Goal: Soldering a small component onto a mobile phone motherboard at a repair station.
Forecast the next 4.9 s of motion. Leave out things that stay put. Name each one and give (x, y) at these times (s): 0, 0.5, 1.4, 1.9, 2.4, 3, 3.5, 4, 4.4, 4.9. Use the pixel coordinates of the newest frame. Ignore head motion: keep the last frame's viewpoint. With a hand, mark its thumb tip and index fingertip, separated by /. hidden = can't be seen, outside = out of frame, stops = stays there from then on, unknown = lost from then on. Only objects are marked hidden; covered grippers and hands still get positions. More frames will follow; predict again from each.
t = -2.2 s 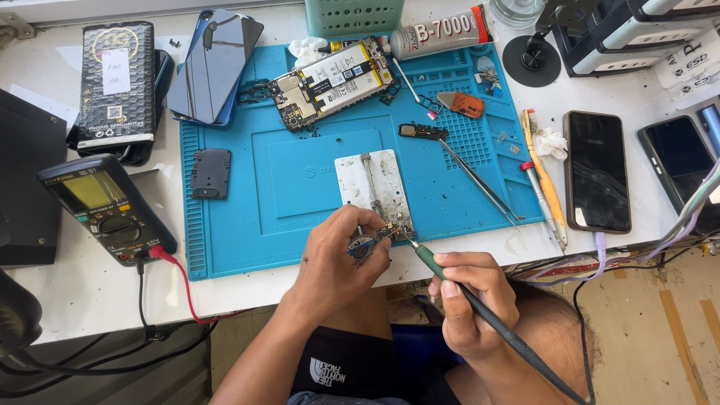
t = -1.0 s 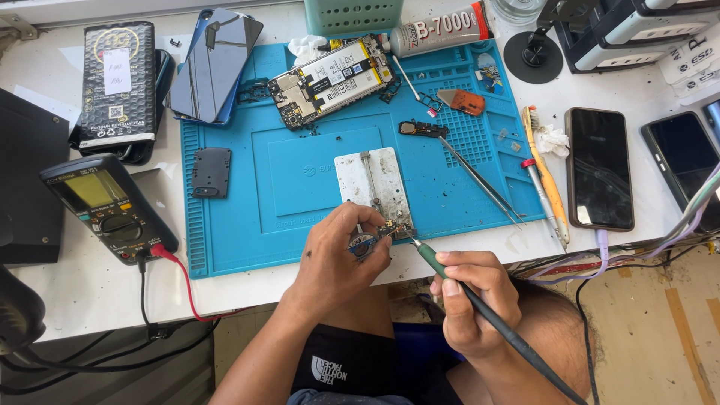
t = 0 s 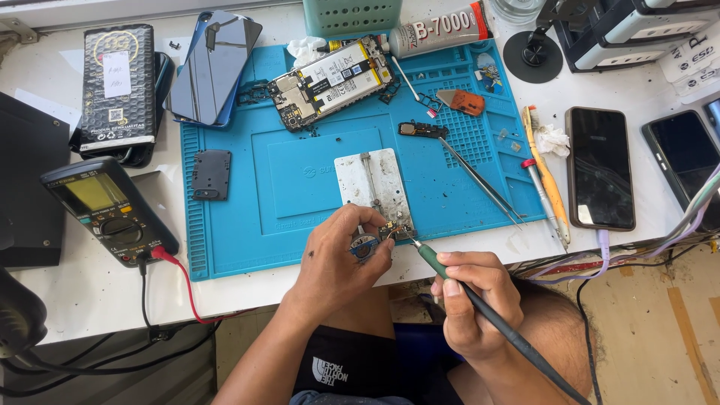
soldering iron with green grip: (467, 291) (471, 288) (471, 288) (473, 287) (471, 287) (535, 277) (554, 252) (564, 248) (563, 246) (572, 243)
small spool of desoldering wick: (363, 246) (362, 245) (364, 246) (366, 246) (364, 249) (302, 211) (291, 211) stops
flux syringe with green plunger: hidden hidden hidden hidden hidden outside outside outside outside (380, 85)
left hand: (388, 242)/(381, 226) (386, 241)/(380, 217) (387, 244)/(382, 220) (390, 247)/(384, 221) (388, 245)/(384, 221) (299, 186)/(284, 176) outside outside outside outside
right hand: (456, 281)/(452, 276) (460, 278)/(455, 275) (458, 278)/(455, 274) (461, 278)/(457, 274) (457, 276)/(452, 272) (527, 269)/(519, 259) (553, 252)/(547, 245) (562, 249)/(561, 240) (559, 247)/(555, 237) (564, 241)/(563, 238)

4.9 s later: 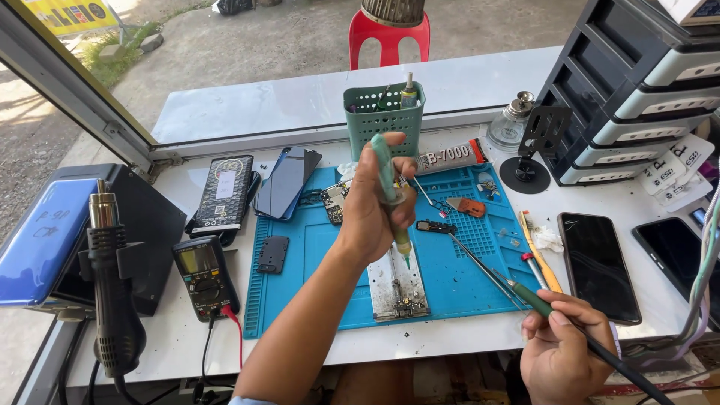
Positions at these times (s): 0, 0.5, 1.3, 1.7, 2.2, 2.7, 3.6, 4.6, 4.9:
soldering iron with green grip: (560, 320) (546, 314) (528, 310) (524, 305) (530, 310) stops
flux syringe with green plunger: (390, 194) (377, 230) (368, 231) (365, 233) (375, 241) (380, 247) stops
left hand: (365, 153)/(403, 141) (341, 171)/(411, 216) (322, 175)/(406, 192) (336, 176)/(405, 195) (340, 183)/(415, 195) (351, 191)/(423, 202) (352, 192)/(422, 204) stops
right hand: (554, 318)/(552, 314) (542, 313)/(539, 307) (524, 310)/(520, 305) (520, 308)/(516, 301) (529, 313)/(525, 307) stops

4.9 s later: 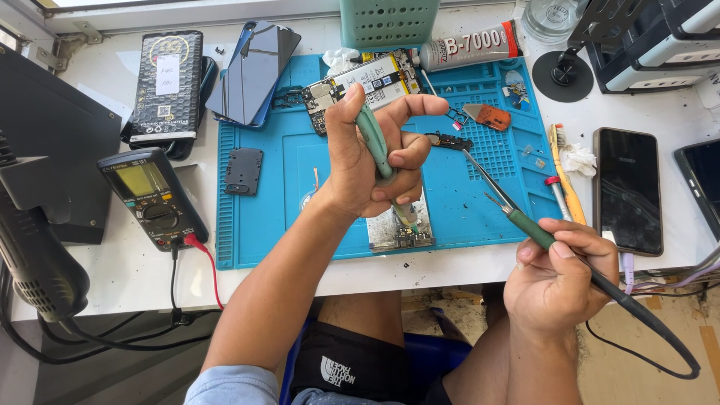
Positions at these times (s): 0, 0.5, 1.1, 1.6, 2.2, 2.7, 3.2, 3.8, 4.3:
left hand: (352, 87)/(443, 113) (351, 89)/(441, 113) (350, 86)/(435, 118) (355, 88)/(434, 125) (350, 87)/(427, 122) stops

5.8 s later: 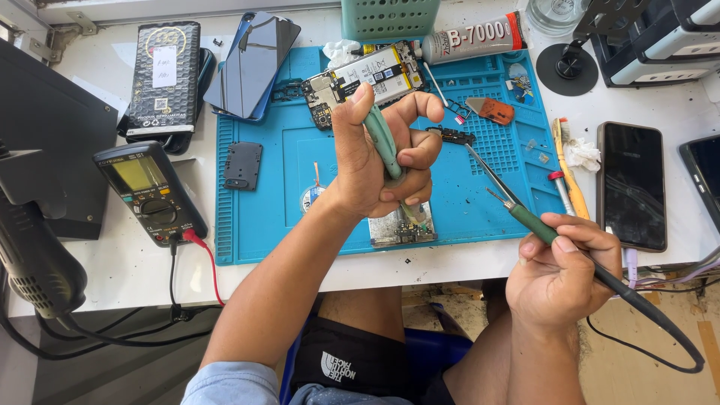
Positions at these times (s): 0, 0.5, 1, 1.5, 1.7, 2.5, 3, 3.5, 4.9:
soldering iron with green grip: (565, 245) (565, 245) (566, 245) (568, 245) (571, 246) (583, 251) (590, 254) (577, 252) (568, 247)
small spool of desoldering wick: (312, 198) (312, 198) (312, 198) (312, 198) (312, 198) (312, 198) (312, 198) (312, 198) (402, 199)
flux syringe with green plunger: (395, 171) (397, 173) (394, 171) (377, 156) (341, 109) outside outside hidden hidden
left hand: (360, 87)/(436, 123) (364, 89)/(438, 127) (360, 85)/(435, 123) (321, 69)/(412, 103) (252, 48)/(340, 54) outside outside (345, 131)/(323, 118) (418, 223)/(431, 183)
right hand: (563, 247)/(562, 239) (562, 247)/(560, 239) (562, 249)/(561, 239) (564, 248)/(561, 240) (565, 244)/(565, 238) (578, 248)/(577, 240) (580, 249)/(580, 243) (568, 251)/(567, 243) (562, 248)/(563, 241)

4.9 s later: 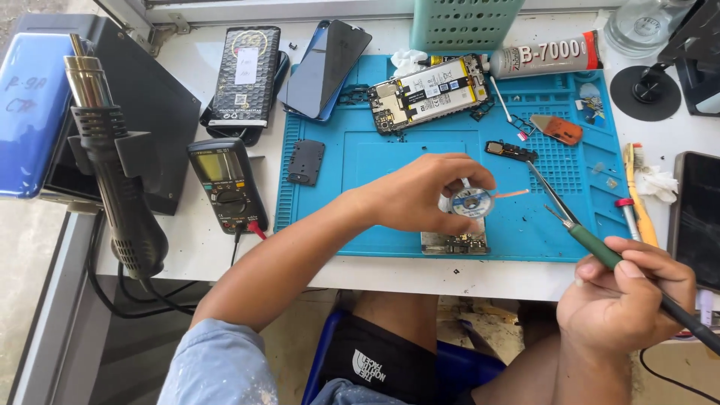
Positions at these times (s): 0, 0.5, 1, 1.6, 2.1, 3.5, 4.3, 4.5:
soldering iron with green grip: (632, 272) (612, 265) (612, 269) (582, 275) (576, 289) (567, 287) stops
small spool of desoldering wick: (471, 204) (420, 175) (448, 213) (439, 233) (437, 238) stops
left hand: (476, 230)/(492, 192) (421, 195)/(437, 164) (449, 242)/(465, 205) (440, 262)/(458, 232) (434, 268)/(462, 235) (429, 268)/(458, 237) stops
right hand: (625, 273)/(626, 266) (603, 267)/(603, 258) (604, 264)/(605, 258) (560, 269)/(569, 264) (559, 283)/(563, 278) (551, 277)/(555, 276) stops

